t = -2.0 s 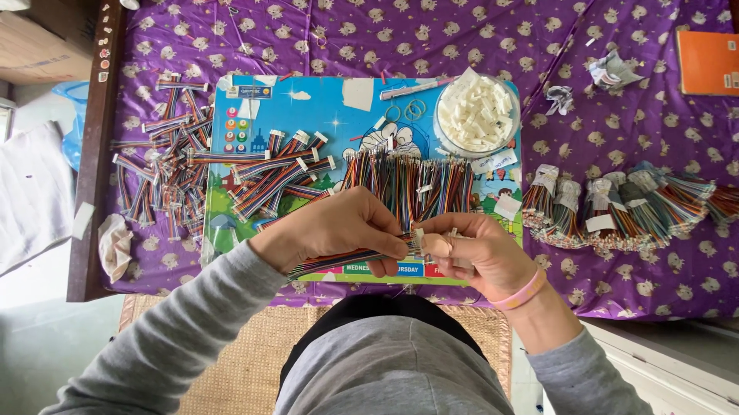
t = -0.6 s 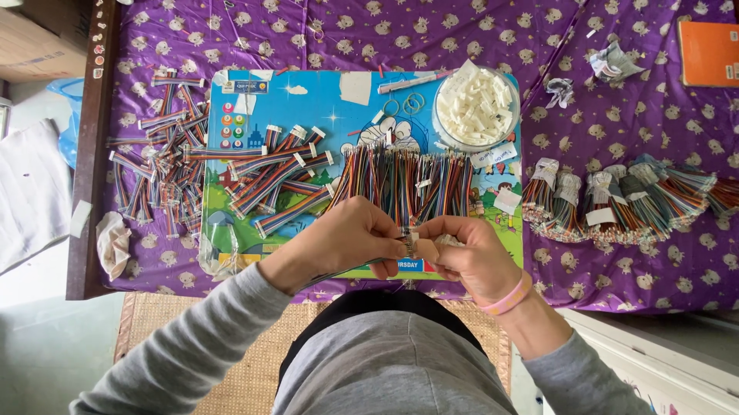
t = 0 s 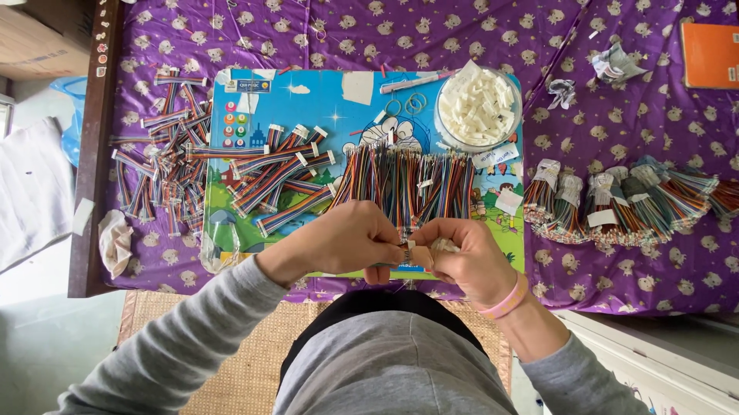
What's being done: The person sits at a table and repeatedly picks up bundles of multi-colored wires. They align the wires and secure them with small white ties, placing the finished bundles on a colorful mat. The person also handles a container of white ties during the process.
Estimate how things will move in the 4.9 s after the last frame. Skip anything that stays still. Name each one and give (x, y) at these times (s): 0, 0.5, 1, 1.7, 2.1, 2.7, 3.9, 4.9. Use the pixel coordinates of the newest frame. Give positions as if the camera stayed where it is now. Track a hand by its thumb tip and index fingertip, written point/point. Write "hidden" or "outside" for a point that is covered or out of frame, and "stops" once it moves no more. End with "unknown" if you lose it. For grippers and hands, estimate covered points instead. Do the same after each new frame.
multicolored wire bundle: (381, 261) (394, 233) (274, 200) stops
multicolored wire bundle: hidden hidden hidden (427, 173) (422, 171) (406, 253) (378, 263) (359, 253)
handful of small white connectors: (446, 246) (444, 236) (453, 249) (464, 267) hidden hidden (455, 248) (473, 246)
left hand: (401, 253)/(399, 274) (406, 232)/(390, 250) (352, 190)/(349, 166) (435, 210)/(424, 223) (442, 218)/(442, 235) (447, 219)/(446, 227) (422, 244)/(426, 248) (414, 254)/(414, 259)
right hand: (413, 254)/(411, 247) (416, 237)/(412, 230) (471, 235)/(478, 231) (446, 238)/(435, 246) (430, 240)/(428, 252) (440, 194)/(431, 199) (431, 222)/(409, 207) (441, 246)/(425, 227)

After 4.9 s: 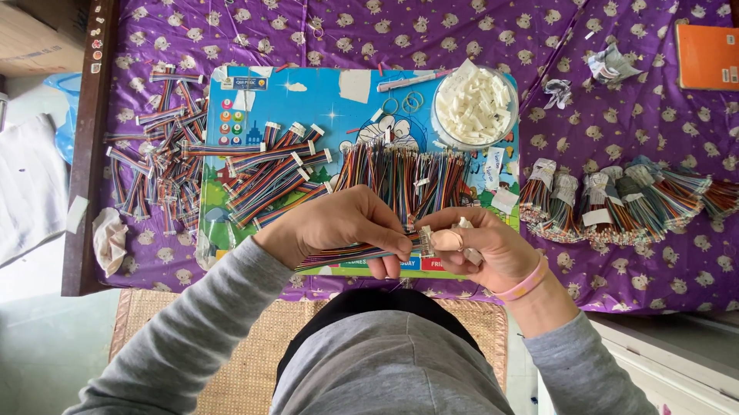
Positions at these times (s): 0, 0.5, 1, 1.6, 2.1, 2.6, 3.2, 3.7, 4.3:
handful of small white connectors: (469, 244) (466, 245) (467, 247) (468, 250) (468, 255) (462, 257) (461, 253) (473, 260) (478, 259)
left hand: (411, 251)/(410, 257) (409, 249)/(406, 252) (410, 253)/(405, 256) (412, 257)/(406, 262) (412, 261)/(408, 265) (415, 249)/(412, 252) (413, 249)/(415, 252) (417, 263)/(417, 265) (416, 267)/(416, 267)
right hand: (438, 244)/(421, 225) (435, 239)/(419, 219) (435, 241)/(418, 220) (439, 247)/(421, 227) (440, 251)/(424, 230) (438, 233)/(422, 226) (441, 220)/(418, 210) (446, 252)/(430, 240) (445, 254)/(433, 240)

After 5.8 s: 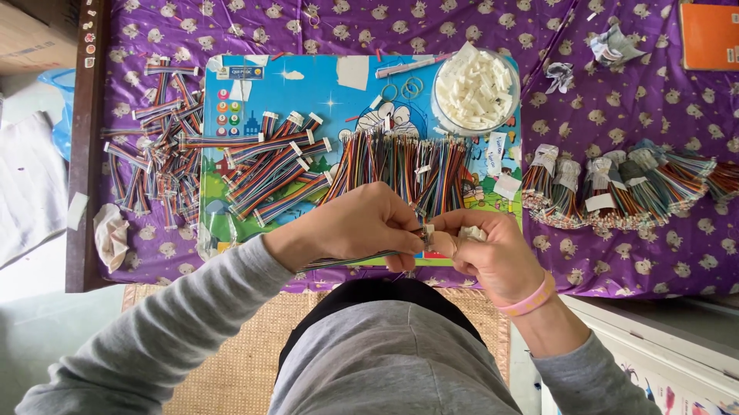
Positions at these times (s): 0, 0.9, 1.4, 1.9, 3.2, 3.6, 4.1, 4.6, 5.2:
multicolored wire bundle: (360, 254) (389, 232) (394, 233) (397, 241) (405, 237) (403, 237) (410, 237) (411, 241) (382, 242)
handful of small white connectors: (472, 235) (469, 235) (470, 240) (464, 258) (460, 249) (464, 249) (463, 248) (460, 254) (467, 250)
left hand: (420, 247)/(421, 256) (415, 234)/(403, 251) (408, 225)/(413, 224) (416, 227)/(424, 226) (422, 216)/(424, 220) (408, 220)/(421, 223) (421, 224)/(416, 226) (416, 219)/(417, 228) (407, 219)/(423, 215)
right hand: (435, 240)/(433, 230) (432, 234)/(432, 222) (438, 229)/(432, 219) (437, 228)/(422, 225) (441, 218)/(424, 225) (443, 223)/(431, 224) (449, 219)/(442, 234) (439, 222)/(432, 232) (447, 212)/(439, 221)

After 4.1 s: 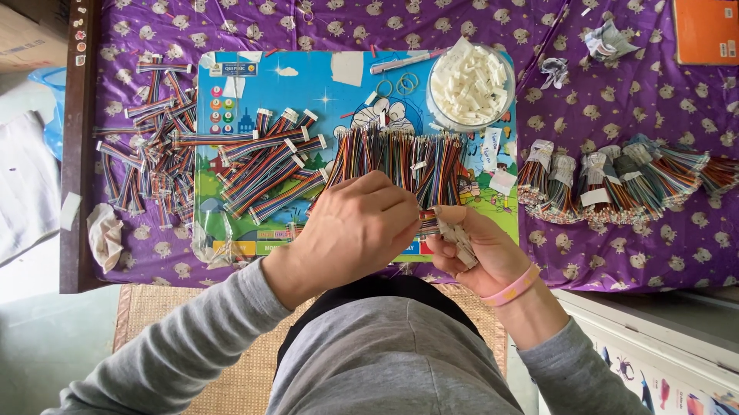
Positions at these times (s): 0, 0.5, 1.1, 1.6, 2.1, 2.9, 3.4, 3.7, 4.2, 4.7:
multicolored wire bundle: (404, 232) (406, 236) (378, 238) (369, 266) (385, 239) (389, 231) (389, 227) (392, 223) (392, 221) (340, 182)
handful of small white connectors: (458, 242) (455, 248) (462, 244) (462, 247) (460, 243) (463, 240) (465, 239) (467, 238) (467, 236) (467, 228)
left hand: (415, 218)/(410, 220) (410, 213)/(411, 223) (400, 213)/(417, 209) (399, 237)/(411, 231) (394, 232)/(407, 232) (408, 213)/(399, 225) (406, 213)/(396, 223) (409, 208)/(399, 222) (404, 210)/(396, 223) (369, 184)/(364, 197)
right hand: (444, 214)/(437, 228) (434, 217)/(427, 227) (442, 207)/(434, 215) (442, 219)/(429, 221) (445, 216)/(431, 215) (443, 210)/(432, 211) (439, 209)/(429, 211) (444, 208)/(433, 209) (442, 212)/(429, 211) (455, 179)/(438, 196)

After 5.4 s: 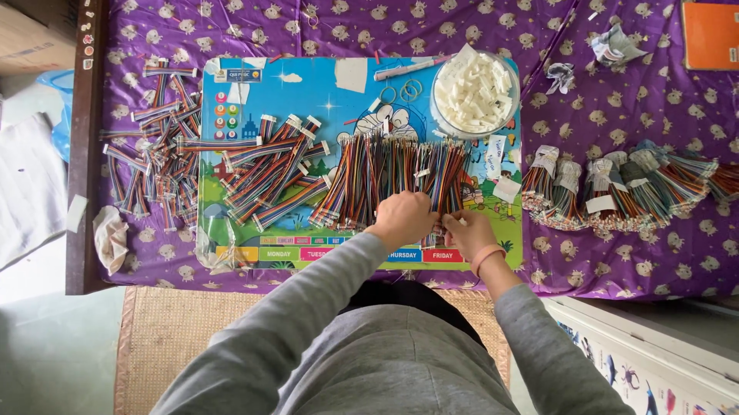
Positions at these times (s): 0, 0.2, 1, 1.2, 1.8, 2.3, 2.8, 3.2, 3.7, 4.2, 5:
multicolored wire bundle: hidden hidden (423, 188) (422, 181) (403, 203) (403, 255) (397, 250) (391, 229) (390, 243) (364, 246) (364, 245)
handful of small white connectors: hidden hidden (472, 233) (471, 234) (469, 246) (485, 221) (481, 239) (466, 230) (461, 222) (476, 237) (480, 238)
left hand: (439, 219)/(420, 219) (447, 217)/(427, 213) (442, 227)/(434, 240) (446, 215)/(442, 233) (396, 140)/(412, 148) (445, 221)/(447, 232) (437, 217)/(440, 223) (419, 204)/(428, 211) (430, 228)/(435, 232) (422, 238)/(425, 238) (420, 243)/(420, 244)
right hand: (447, 218)/(445, 221) (452, 221)/(444, 219) (438, 228)/(432, 235) (434, 234)/(434, 241) (432, 259)/(422, 257) (443, 190)/(433, 200) (457, 195)/(439, 199) (464, 189)/(440, 189) (440, 219)/(427, 204) (448, 230)/(434, 211) (445, 239)/(434, 217)

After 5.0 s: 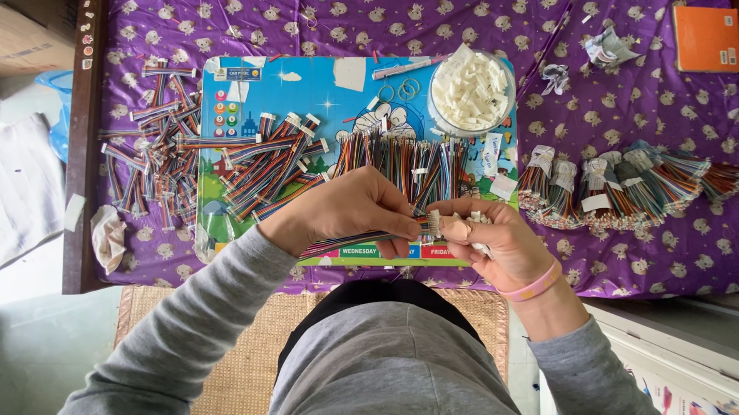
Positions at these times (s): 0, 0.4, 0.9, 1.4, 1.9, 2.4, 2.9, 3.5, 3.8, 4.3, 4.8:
multicolored wire bundle: (364, 237) (363, 238) (362, 240) (365, 239) (380, 228) (371, 220) (366, 220) (277, 180) stops
multicolored wire bundle: hidden hidden hidden hidden hidden hidden hidden (426, 183) (428, 184) (439, 241) (451, 159)
handful of small white connectors: (478, 231) (477, 231) (477, 228) (474, 222) (466, 224) (474, 223) (473, 239) (461, 242) (455, 243) (459, 236) (464, 227)
left hand: (419, 234)/(419, 235) (419, 237)/(419, 240) (416, 239)/(416, 242) (419, 223)/(423, 242) (416, 221)/(413, 246) (416, 212)/(408, 226) (414, 218)/(411, 222) (412, 207)/(400, 208) (425, 213)/(414, 225) (408, 187)/(421, 204) (441, 204)/(450, 230)
right hand: (444, 232)/(432, 210) (442, 234)/(433, 217) (437, 235)/(430, 222) (441, 226)/(436, 215) (433, 229)/(429, 218) (442, 220)/(434, 207) (444, 217)/(434, 211) (429, 210)/(424, 218) (436, 214)/(431, 224) (457, 241)/(447, 261) (430, 229)/(428, 232)

